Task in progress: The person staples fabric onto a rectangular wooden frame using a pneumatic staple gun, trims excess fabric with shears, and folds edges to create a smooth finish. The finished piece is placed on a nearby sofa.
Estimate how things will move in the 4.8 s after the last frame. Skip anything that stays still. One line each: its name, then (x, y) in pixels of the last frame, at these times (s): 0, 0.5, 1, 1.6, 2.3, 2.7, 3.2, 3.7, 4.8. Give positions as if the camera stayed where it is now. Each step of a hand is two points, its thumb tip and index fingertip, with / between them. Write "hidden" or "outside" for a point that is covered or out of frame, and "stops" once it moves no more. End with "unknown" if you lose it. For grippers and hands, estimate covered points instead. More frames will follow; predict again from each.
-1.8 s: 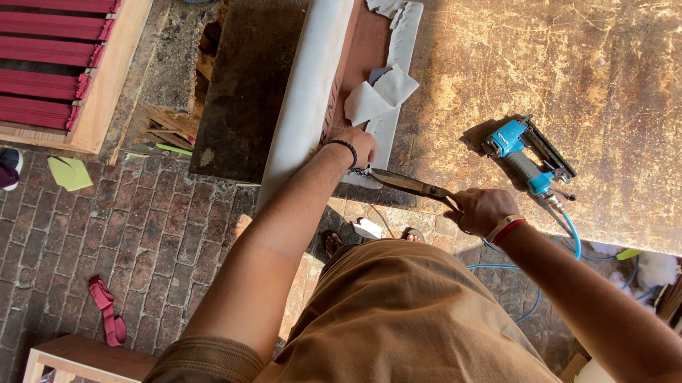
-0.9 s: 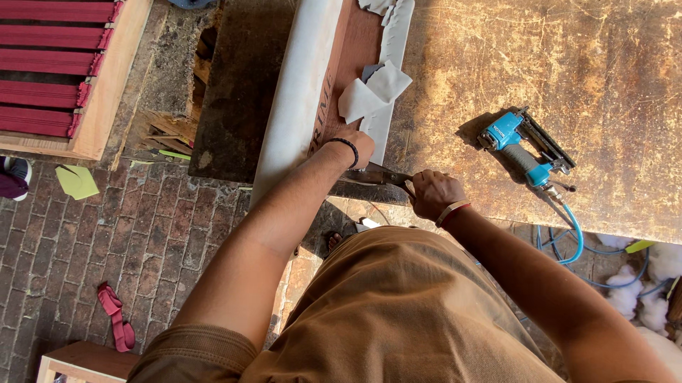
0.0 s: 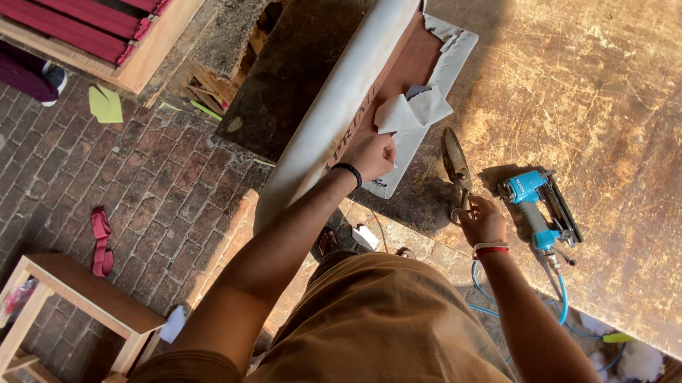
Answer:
L-shaped panel upholstered in light grey fabric: (368, 101) (368, 101) (361, 105) (377, 117) (380, 119) (379, 119) (376, 118) (376, 122) (368, 98)
blue pneumatic staple gun: (539, 209) (527, 191) (456, 207) (424, 216) (419, 217) (411, 219) (416, 217) (408, 214) (528, 173)
left hand: (389, 163)/(390, 161) (347, 209)/(357, 193) (326, 168)/(305, 106) (349, 179)/(328, 115) (354, 184)/(334, 120) (354, 184)/(332, 120) (352, 184)/(330, 120) (352, 187)/(330, 122) (342, 134)/(318, 88)
right hand: (461, 206)/(471, 200) (497, 200)/(534, 185) (443, 212)/(449, 214) (421, 217)/(423, 222) (415, 218)/(416, 219) (409, 222)/(408, 219) (413, 219)/(413, 213) (406, 219)/(407, 224) (503, 184)/(531, 156)

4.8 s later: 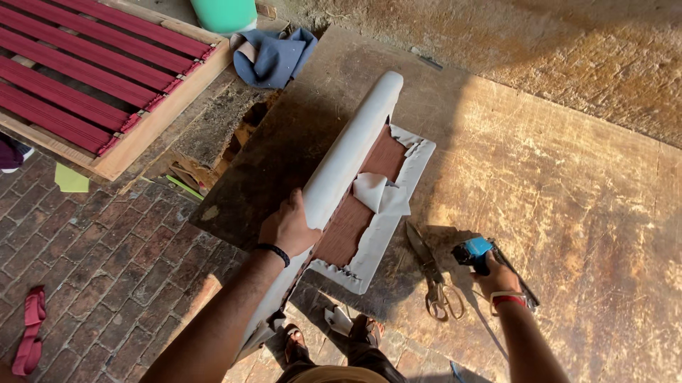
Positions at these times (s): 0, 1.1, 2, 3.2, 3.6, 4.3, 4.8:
L-shaped panel upholstered in light grey fabric: (341, 197) (310, 165) (346, 213) (346, 193) (344, 174) (343, 180) (321, 210)
large metal shears: (433, 273) (433, 273) (433, 273) (433, 273) (431, 257) (450, 216) (450, 216)
left hand: (316, 230)/(294, 187) (287, 201)/(302, 190) (354, 198)/(351, 171) (290, 188)/(285, 188) (309, 179)/(266, 167) (284, 214)/(289, 215) (378, 326)/(389, 320)
right hand: (467, 271)/(489, 245) (446, 240)/(449, 235) (381, 192)/(394, 172) (399, 218)/(416, 206) (417, 257)/(445, 242) (359, 214)/(381, 208) (361, 245)/(368, 222)

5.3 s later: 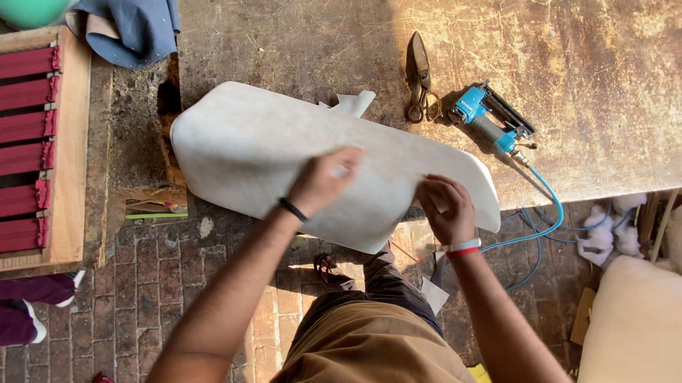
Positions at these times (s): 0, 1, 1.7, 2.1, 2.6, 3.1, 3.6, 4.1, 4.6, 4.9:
L-shaped panel upholstered in light grey fabric: (325, 165) (365, 192) (362, 194) (360, 205) (358, 209) (351, 198) (361, 187) (366, 185) (368, 190) (364, 193)
left hand: (352, 172)/(357, 156) (245, 233)/(228, 234) (346, 216)/(337, 179) (340, 188)/(331, 157) (338, 178)/(319, 159) (402, 217)/(393, 182) (263, 210)/(228, 193) (318, 221)/(298, 192) (312, 233)/(295, 201) (311, 236)/(295, 205)
right hand: (418, 199)/(423, 185) (419, 224)/(430, 236) (342, 217)/(340, 185) (340, 180)/(353, 154) (444, 157)/(462, 143) (441, 152)/(459, 136) (374, 184)/(388, 149) (335, 222)/(330, 189) (339, 245)/(338, 209) (350, 262)/(340, 228)

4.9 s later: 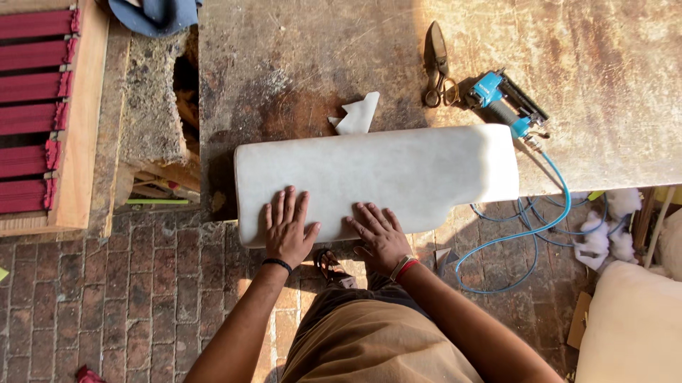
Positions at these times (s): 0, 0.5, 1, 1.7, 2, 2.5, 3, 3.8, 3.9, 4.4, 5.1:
L-shaped panel upholstered in light grey fabric: (373, 181) (366, 176) (338, 177) (260, 246) (178, 321) outside outside outside outside outside outside
left hand: (318, 223)/(303, 191) (310, 221)/(294, 190) (307, 224)/(282, 201) (265, 283)/(278, 270) (195, 359)/(202, 339) outside outside outside outside outside outside
right hand: (357, 250)/(348, 215) (372, 197)/(377, 157) (316, 163)/(309, 121) (261, 245)/(236, 220) (192, 326)/(147, 297) outside outside outside outside outside outside

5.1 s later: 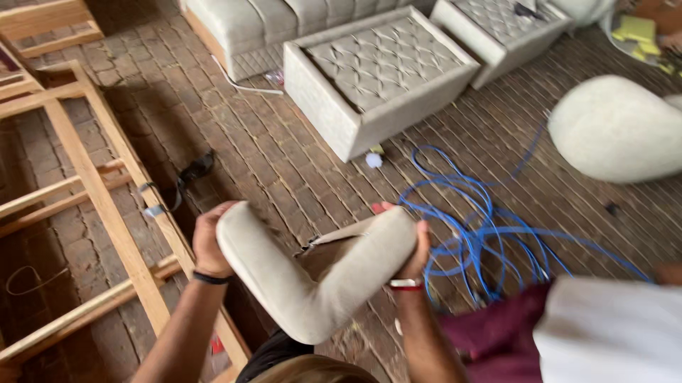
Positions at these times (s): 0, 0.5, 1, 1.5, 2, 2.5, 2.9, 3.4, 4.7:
L-shaped panel upholstered in light grey fabric: (314, 279) (341, 180) (299, 89) (279, 52) (280, 9) (280, 19) (265, 13) stops
left hand: (234, 208)/(250, 207) (265, 80)/(283, 87) outside outside outside outside outside outside outside
right hand: (427, 221)/(386, 203) (403, 98)/(379, 97) outside outside/(313, 12) outside/(300, 1) outside/(288, 1) outside outside outside/(271, 3)

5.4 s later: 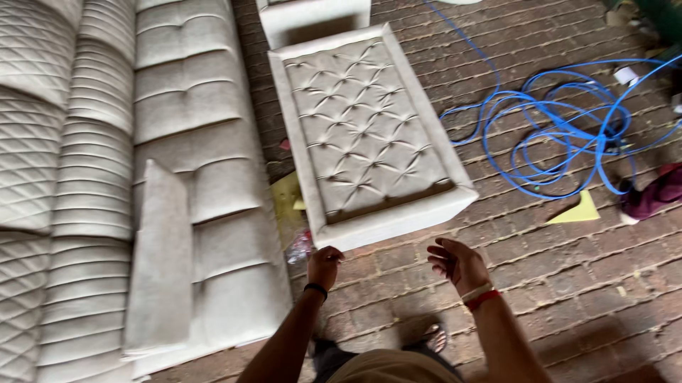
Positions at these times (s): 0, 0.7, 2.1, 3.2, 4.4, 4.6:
left hand: (337, 254)/(344, 255) (420, 196)/(422, 196) outside outside outside outside
right hand: (450, 243)/(438, 242) (562, 195)/(548, 196) outside outside outside outside

